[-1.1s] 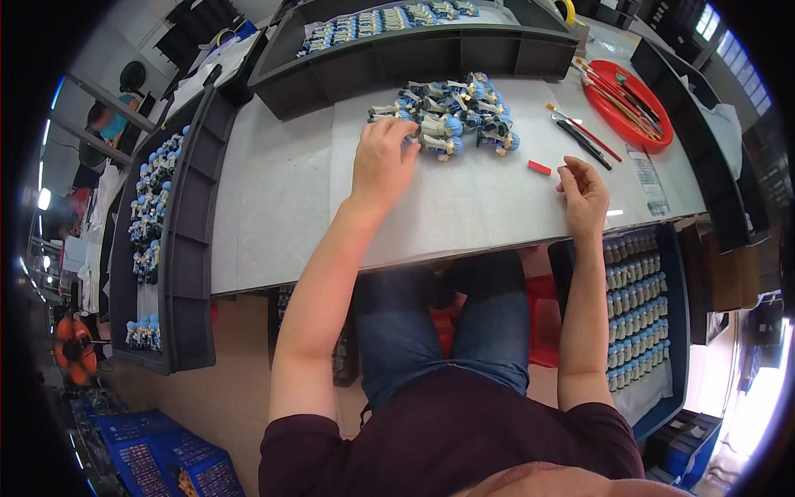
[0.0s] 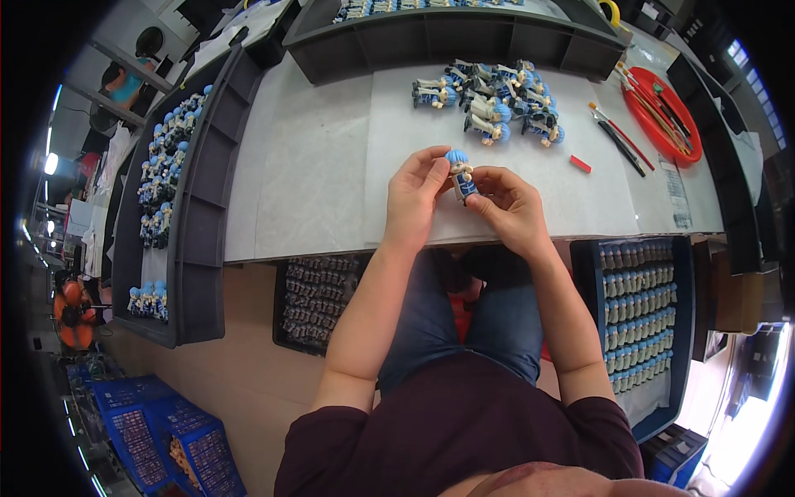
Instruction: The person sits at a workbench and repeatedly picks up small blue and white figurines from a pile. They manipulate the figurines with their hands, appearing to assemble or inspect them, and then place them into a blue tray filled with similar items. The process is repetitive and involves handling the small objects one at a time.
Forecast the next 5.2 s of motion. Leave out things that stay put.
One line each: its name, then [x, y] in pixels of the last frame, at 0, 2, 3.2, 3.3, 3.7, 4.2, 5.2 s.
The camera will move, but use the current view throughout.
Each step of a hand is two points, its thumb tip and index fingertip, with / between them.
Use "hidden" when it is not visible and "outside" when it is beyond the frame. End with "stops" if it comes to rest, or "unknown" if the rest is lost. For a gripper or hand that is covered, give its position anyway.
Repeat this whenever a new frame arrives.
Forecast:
right hand: [470, 198]/[470, 175] [473, 195]/[475, 167] [477, 192]/[476, 166] [478, 191]/[477, 165] [474, 201]/[486, 154] unknown

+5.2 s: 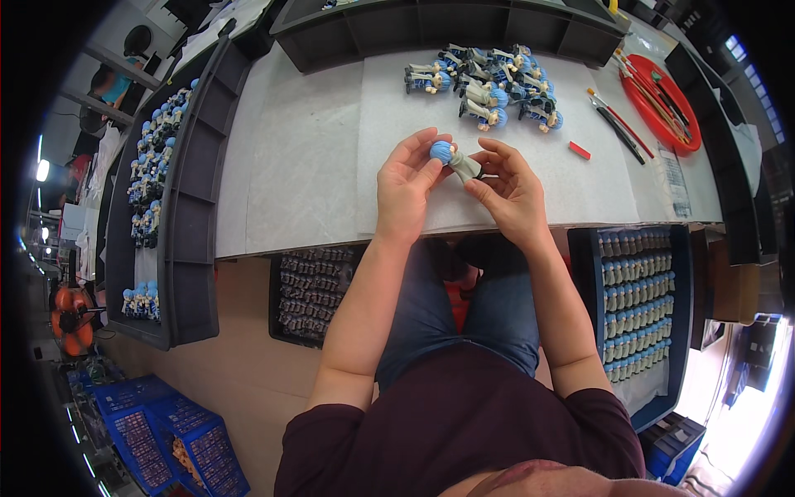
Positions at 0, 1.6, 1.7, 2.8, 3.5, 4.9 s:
blue-haired figurine: [456, 160] [454, 155] [454, 156] [453, 177] [671, 366] [618, 374]
left hand: [438, 161]/[435, 131] [440, 152]/[440, 132] [439, 151]/[440, 132] [423, 165]/[427, 145] [417, 156]/[423, 144] [409, 155]/[415, 143]
right hand: [469, 183]/[481, 142] [474, 177]/[478, 148] [476, 174]/[478, 148] [481, 206]/[486, 181] [670, 371]/[673, 368] [618, 379]/[626, 369]

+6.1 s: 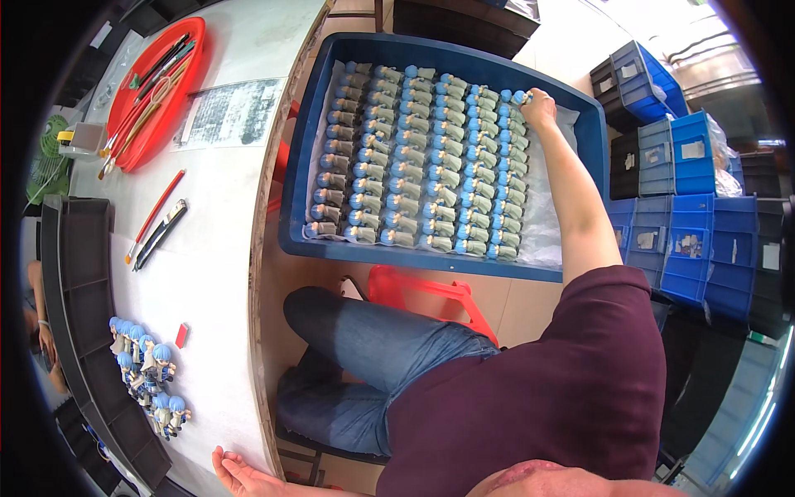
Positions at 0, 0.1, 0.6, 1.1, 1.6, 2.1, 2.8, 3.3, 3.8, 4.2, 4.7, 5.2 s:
blue-haired figurine: [524, 98] [523, 99] [529, 98] [545, 97] [560, 179] [528, 249] hidden hidden hidden hidden hidden hidden
blue-haired figurine: hidden hidden hidden hidden hidden hidden hidden hidden [161, 411] [219, 456] stops
left hand: [223, 462]/[213, 450] [222, 461]/[213, 450] [222, 461]/[213, 449] [221, 461]/[212, 450] [217, 460]/[209, 448] [217, 460]/[208, 448] [228, 452]/[219, 444] [228, 447]/[220, 433] [223, 452]/[202, 440] [212, 469]/[197, 450] stops
right hand: [525, 104]/[528, 95] [525, 105]/[526, 94] [524, 104]/[529, 95] [531, 105]/[543, 99] [553, 193]/[552, 169] [531, 261]/[528, 242] [539, 241]/[540, 222] [196, 377]/[171, 378] [156, 412]/[136, 390] [223, 454]/[218, 443] [228, 455]/[220, 449] [234, 453]/[215, 443]

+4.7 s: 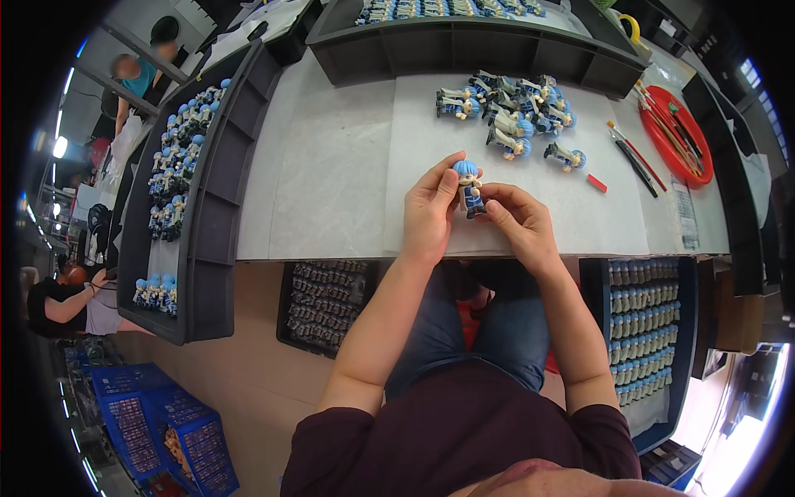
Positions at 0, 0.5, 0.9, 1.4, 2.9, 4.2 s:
blue-haired figurine: [470, 188] [471, 187] [480, 187] [482, 183] [481, 192] [492, 197]
small red block: [596, 183] [596, 183] [596, 183] [596, 183] [596, 183] [512, 194]
left hand: [450, 171]/[464, 155] [451, 170]/[462, 157] [458, 172]/[467, 158] [458, 182]/[463, 155] [469, 189]/[471, 167] [484, 203]/[489, 175]
right hand: [490, 202]/[478, 188] [486, 209]/[484, 183] [482, 217]/[490, 178] [486, 208]/[501, 170] [518, 211]/[527, 176] [516, 190]/[521, 174]

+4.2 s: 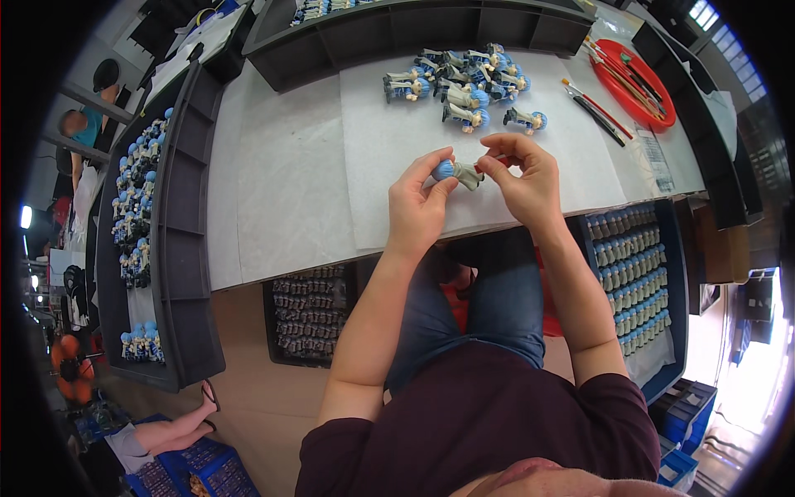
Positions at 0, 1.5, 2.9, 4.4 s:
blue-haired figurine: [458, 174] [591, 179] hidden hidden
blue-haired figurine: [525, 121] [525, 121] [525, 121] [432, 169]
small red block: [479, 166] [553, 149] stops
left hand: [451, 181]/[452, 151] [454, 187]/[446, 150] [440, 181]/[438, 160] [397, 152]/[412, 135]
right hand: [483, 162]/[484, 144] [588, 196]/[594, 173] [612, 371]/[621, 364] [456, 172]/[441, 166]

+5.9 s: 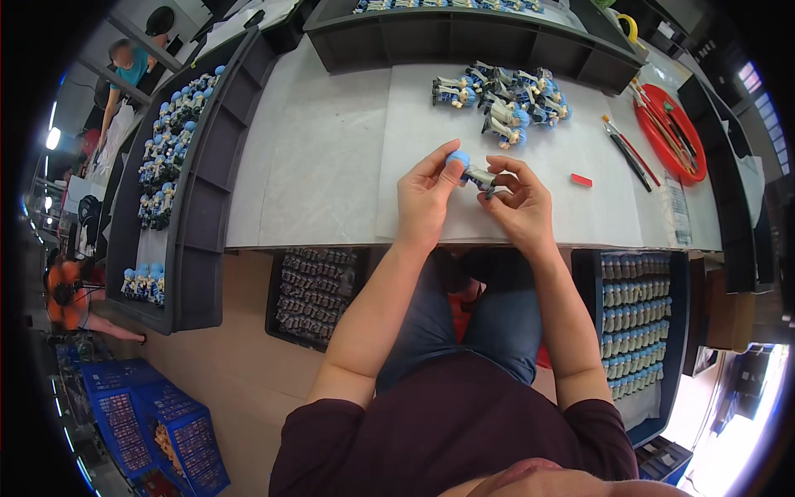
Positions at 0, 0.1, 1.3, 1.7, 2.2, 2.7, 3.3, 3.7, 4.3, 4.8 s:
left hand: [456, 163]/[457, 144] [454, 164]/[453, 141] [453, 173]/[450, 136] [452, 173]/[451, 137] [454, 169]/[454, 139] [467, 175]/[467, 150] [466, 185]/[466, 148] [465, 188]/[465, 148] [467, 188]/[469, 151] [478, 176]/[476, 153]
right hand: [481, 196]/[490, 159] [478, 198]/[490, 157] [478, 195]/[489, 158] [479, 196]/[488, 158] [477, 197]/[488, 159] [477, 193]/[489, 161] [483, 192]/[513, 147] [481, 196]/[507, 148] [482, 195]/[501, 154] [495, 180]/[502, 158]

